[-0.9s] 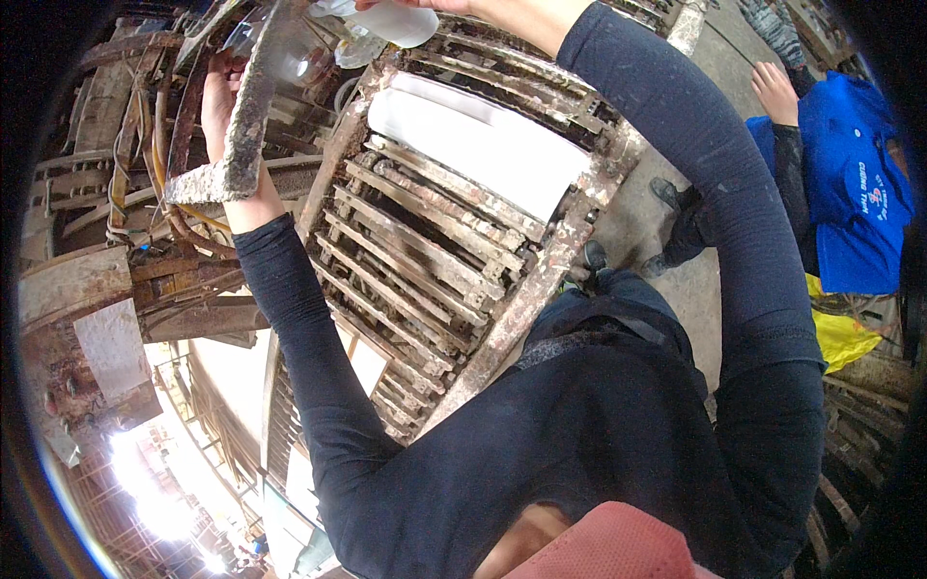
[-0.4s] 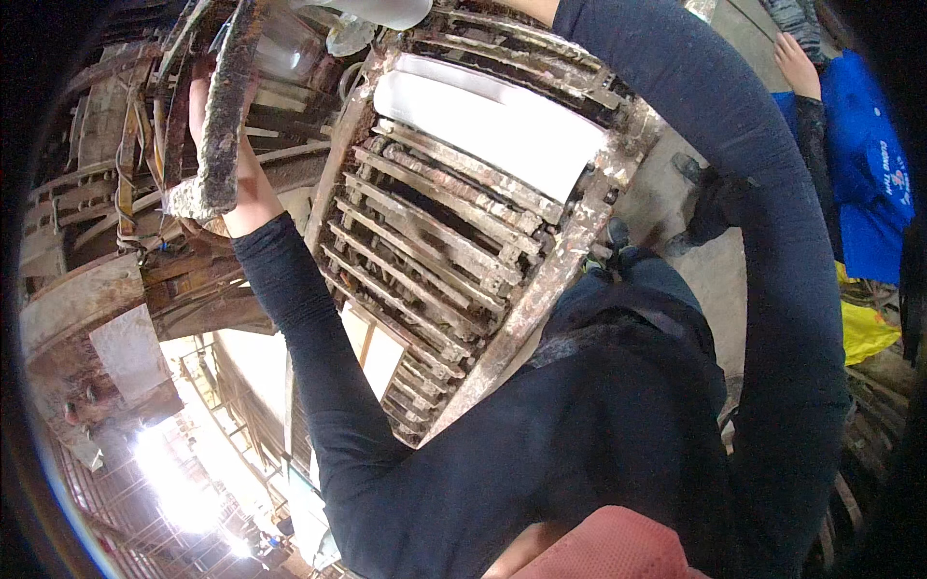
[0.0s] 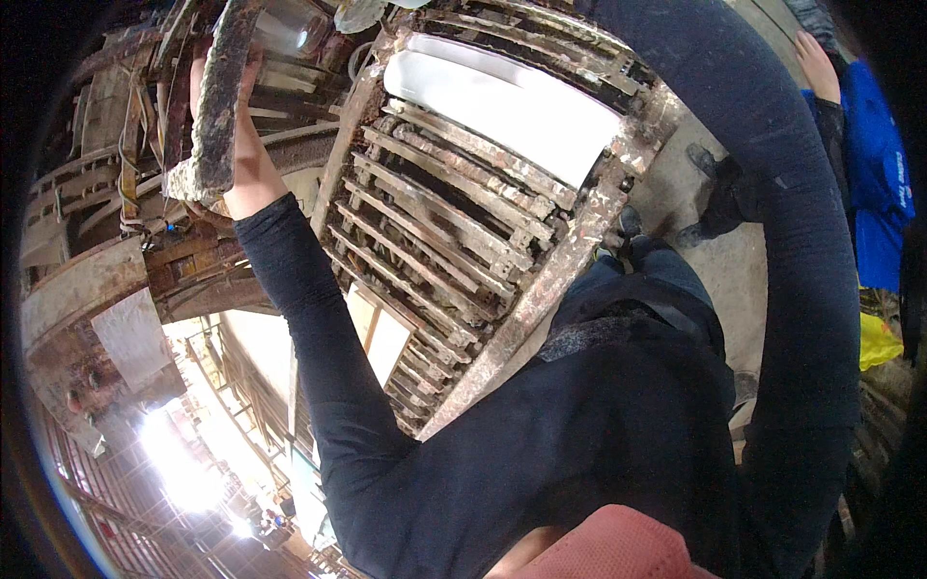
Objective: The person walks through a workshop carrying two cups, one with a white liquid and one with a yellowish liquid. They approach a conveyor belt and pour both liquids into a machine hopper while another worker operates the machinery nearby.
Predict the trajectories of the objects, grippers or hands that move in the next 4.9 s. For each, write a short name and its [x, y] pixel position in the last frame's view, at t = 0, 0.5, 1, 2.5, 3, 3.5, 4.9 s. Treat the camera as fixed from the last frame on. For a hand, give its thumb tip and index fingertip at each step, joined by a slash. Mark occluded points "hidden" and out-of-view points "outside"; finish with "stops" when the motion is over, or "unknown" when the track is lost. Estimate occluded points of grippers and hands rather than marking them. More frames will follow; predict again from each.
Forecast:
clear plastic cup with amber liquid: [290, 28] [273, 26] [276, 25] [243, 28] [255, 22] [267, 17] [261, 22]
plastic cup with white liquid: [407, 3] outside outside outside outside outside outside
left hand: [248, 51]/[252, 46] [186, 50]/[208, 35] [192, 51]/[216, 31] [201, 41]/[207, 39] [200, 40]/[211, 40] [197, 39]/[208, 43] [216, 32]/[217, 23]
right hand: [793, 60]/[788, 42] [793, 45]/[790, 31] outside outside outside outside outside

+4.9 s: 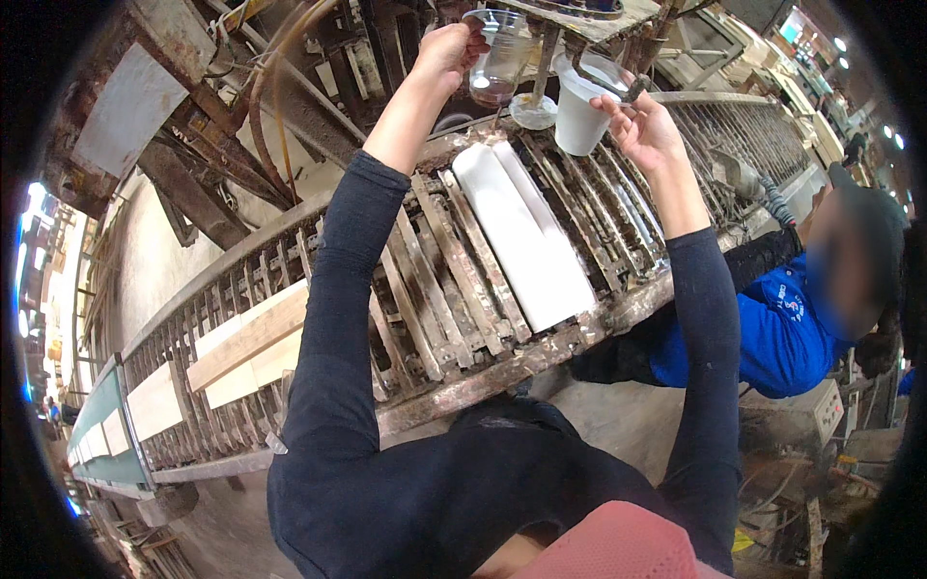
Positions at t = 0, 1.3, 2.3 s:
clear plastic cup with amber liquid: [495, 58] [450, 194] [758, 436]
plastic cup with white liquid: [585, 109] [676, 313] [744, 503]
left hand: [474, 27]/[483, 25] [409, 178]/[413, 180] [763, 416]/[759, 417]
right hand: [629, 94]/[620, 86] [702, 347]/[709, 314] [741, 526]/[754, 512]

